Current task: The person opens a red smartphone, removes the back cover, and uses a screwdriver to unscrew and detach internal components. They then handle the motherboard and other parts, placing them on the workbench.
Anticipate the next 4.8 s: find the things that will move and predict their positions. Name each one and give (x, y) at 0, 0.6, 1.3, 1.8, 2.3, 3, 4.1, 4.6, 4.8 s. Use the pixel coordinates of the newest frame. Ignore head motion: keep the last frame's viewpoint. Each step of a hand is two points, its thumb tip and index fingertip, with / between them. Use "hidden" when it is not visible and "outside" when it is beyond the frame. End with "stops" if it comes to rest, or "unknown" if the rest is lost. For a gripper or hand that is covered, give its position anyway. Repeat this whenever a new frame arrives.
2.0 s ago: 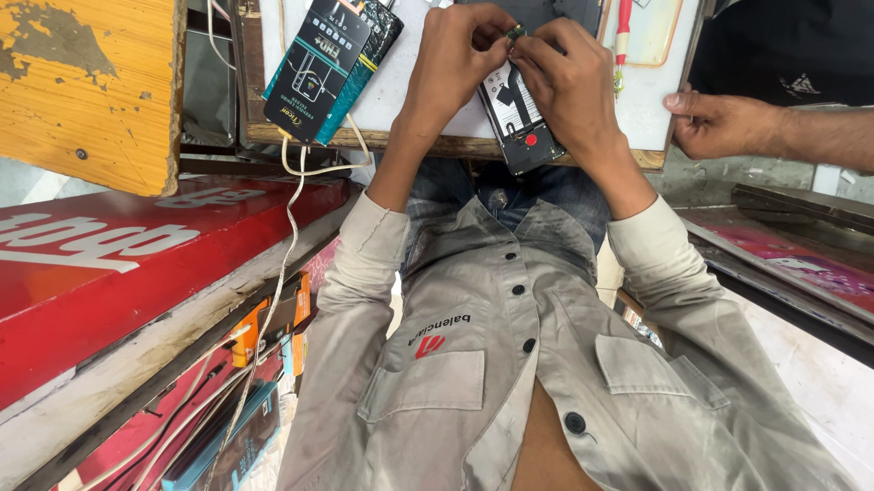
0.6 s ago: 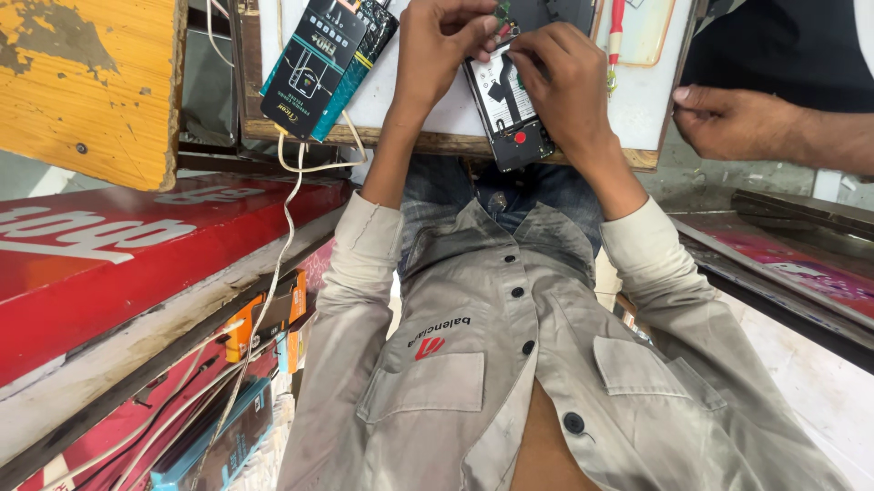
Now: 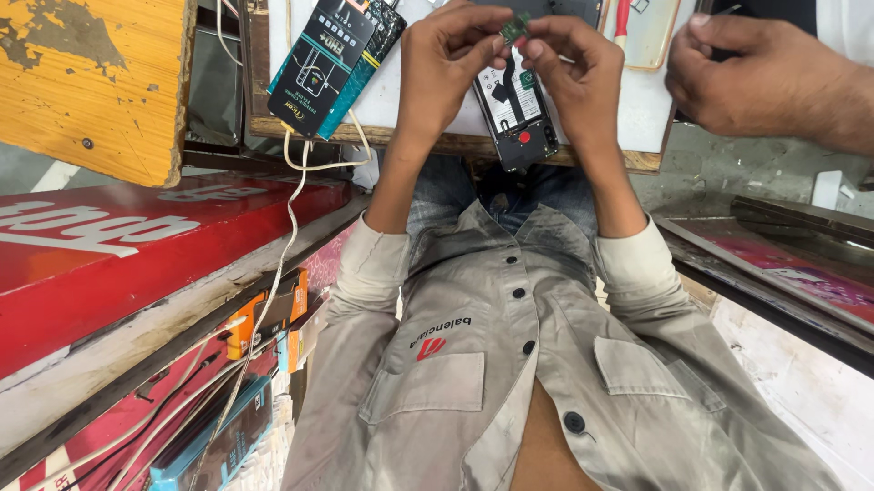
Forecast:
small green circuit board: (515, 29) (553, 69) (597, 36) hidden hidden hidden hidden hidden hidden
opened smartphone with red dot sticker: (513, 104) (513, 104) (513, 104) (514, 90) (529, 86) (528, 128) (543, 170) (556, 175) (557, 171)
left hand: (501, 39)/(508, 11) (533, 99)/(530, 62) (449, 47)/(454, 42) (457, 64)/(461, 57) (513, 80)/(491, 24) (511, 125)/(540, 92) (512, 187)/(561, 152) (528, 198)/(568, 175) (527, 192)/(562, 163)
right hand: (532, 42)/(528, 30) (589, 86)/(543, 102) (569, 149)/(538, 120) (498, 124)/(558, 65) (504, 122)/(558, 55) (546, 133)/(591, 78) (568, 186)/(598, 147) (590, 200)/(621, 161) (587, 190)/(618, 147)

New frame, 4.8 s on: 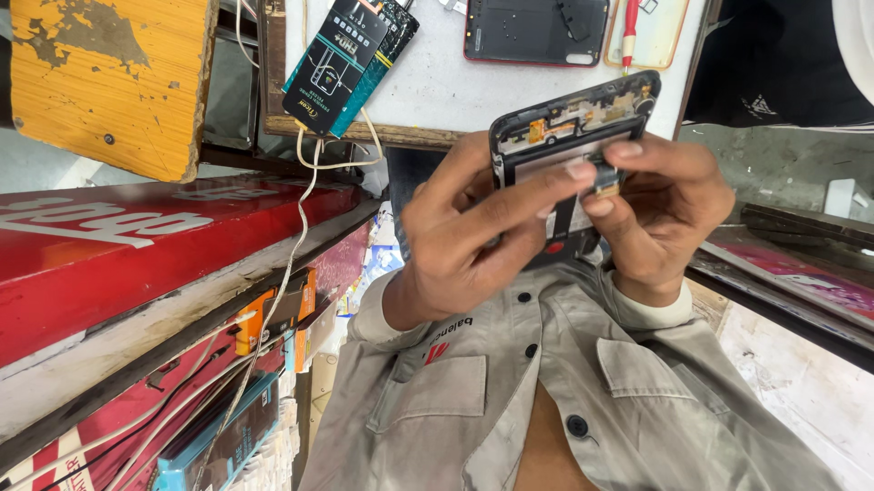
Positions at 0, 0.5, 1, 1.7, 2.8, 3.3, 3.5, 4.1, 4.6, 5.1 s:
opened smartphone with red dot sticker: (567, 175) (550, 156) (557, 163) (550, 142) (539, 143) (548, 147) (535, 139) (521, 141) (520, 136) (511, 145)
left hand: (536, 197)/(571, 166) (528, 159)/(525, 97) (534, 171)/(546, 120) (534, 130)/(543, 66) (535, 114)/(536, 62) (543, 123)/(544, 68) (534, 110)/(534, 64) (528, 106)/(525, 89) (516, 104)/(523, 86) (518, 102)/(507, 58)
right hand: (596, 196)/(627, 153) (571, 169)/(597, 120) (585, 179)/(603, 140) (575, 120)/(617, 59) (563, 105)/(555, 93) (566, 100)/(559, 78) (559, 102)/(550, 77) (530, 115)/(531, 99) (538, 103)/(532, 78) (526, 110)/(522, 81)

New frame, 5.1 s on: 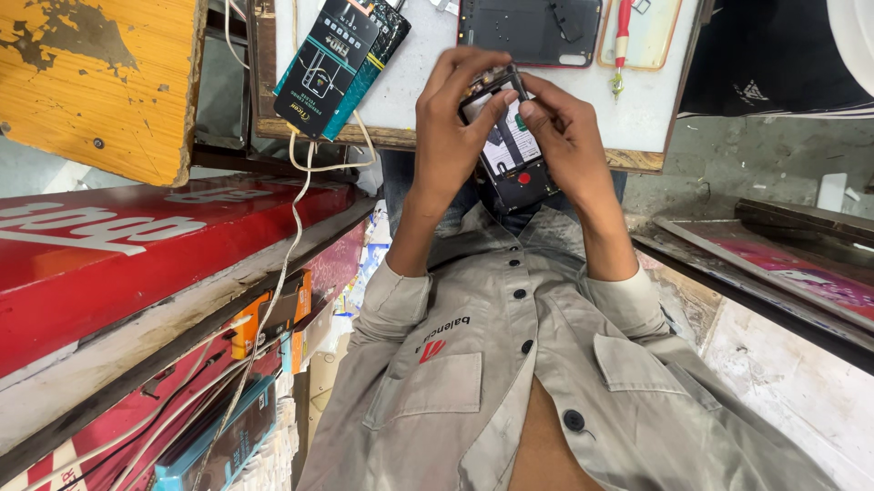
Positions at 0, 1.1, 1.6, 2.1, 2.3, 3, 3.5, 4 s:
opened smartphone with red dot sticker: (507, 140) (512, 105) (519, 113) (519, 105) (521, 104) (527, 36) (534, 39) (540, 38)
left hand: (514, 97)/(502, 53) (462, 86)/(452, 64) (474, 92)/(455, 73) (470, 90)/(453, 73) (468, 96)/(452, 73) (491, 91)/(448, 8) (494, 97)/(453, 16) (494, 91)/(459, 20)
right hand: (522, 105)/(517, 75) (572, 129)/(585, 90) (580, 126)/(594, 102) (567, 138)/(586, 102) (564, 142)/(590, 101) (570, 77)/(590, 38) (557, 99)/(614, 35) (580, 79)/(613, 29)

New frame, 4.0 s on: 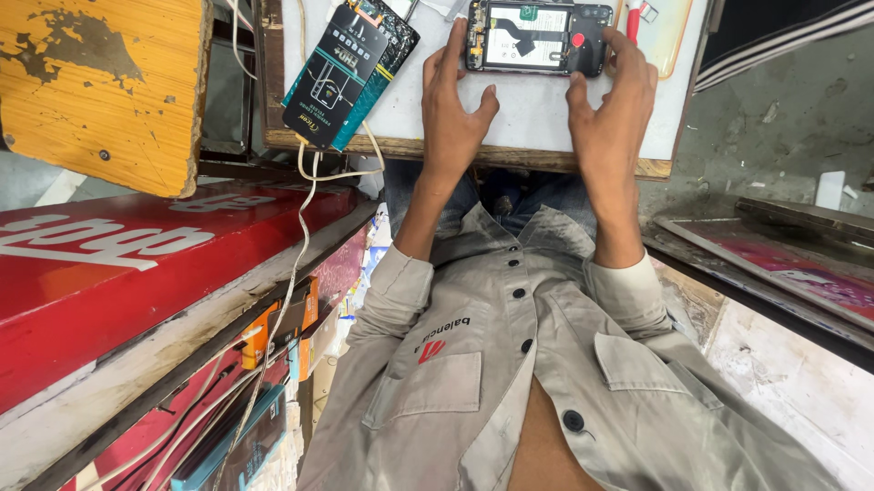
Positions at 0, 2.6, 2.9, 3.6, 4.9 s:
black and teal display box with screen: (350, 75) (380, 28) (401, 42) (432, 82) (442, 104)
opened smartphone with orange flex cable: hidden hidden outside (547, 82) (556, 116)
left hand: (492, 91)/(457, 20) (399, 84)/(358, 13) (412, 94)/(386, 28) (434, 131)/(439, 64) (454, 153)/(457, 92)

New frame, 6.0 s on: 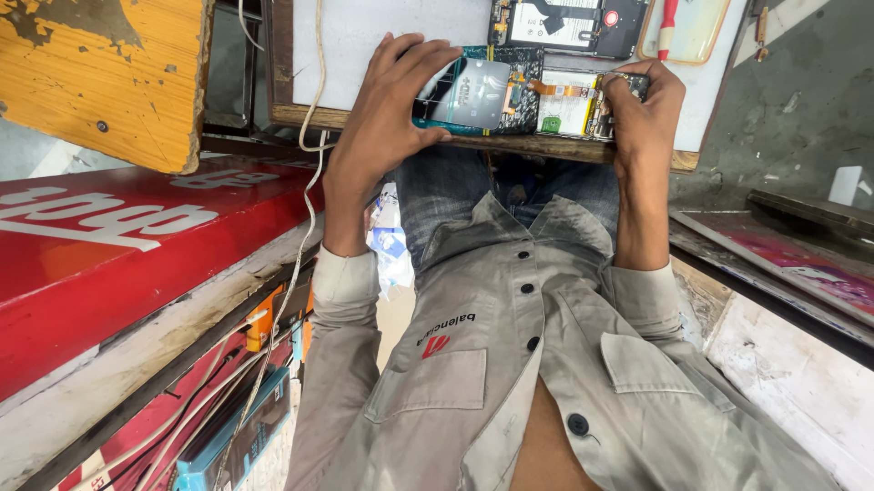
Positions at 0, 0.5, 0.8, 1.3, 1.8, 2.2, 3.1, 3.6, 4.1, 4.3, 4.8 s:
black and teal display box with screen: (462, 90) (436, 125) stops
opened smartphone with orange flex cable: (576, 105) (569, 108) (562, 119) (540, 156) (537, 169) (537, 173) (538, 168) (540, 165) stops
left hand: (448, 145)/(458, 51) (485, 158)/(492, 53) (525, 137)/(520, 66) (553, 99)/(555, 92) (538, 125)/(544, 125) (533, 122)/(537, 131) (544, 118)/(540, 124) (543, 119)/(536, 122) (551, 119)/(543, 121) stops
right hand: (609, 79)/(613, 77) (599, 83)/(606, 81) (592, 95)/(599, 94) (568, 132)/(578, 130) (564, 152)/(573, 147) (564, 155)/(573, 152) (566, 151)/(575, 148) (567, 147)/(575, 145) (571, 145)/(580, 143) stops

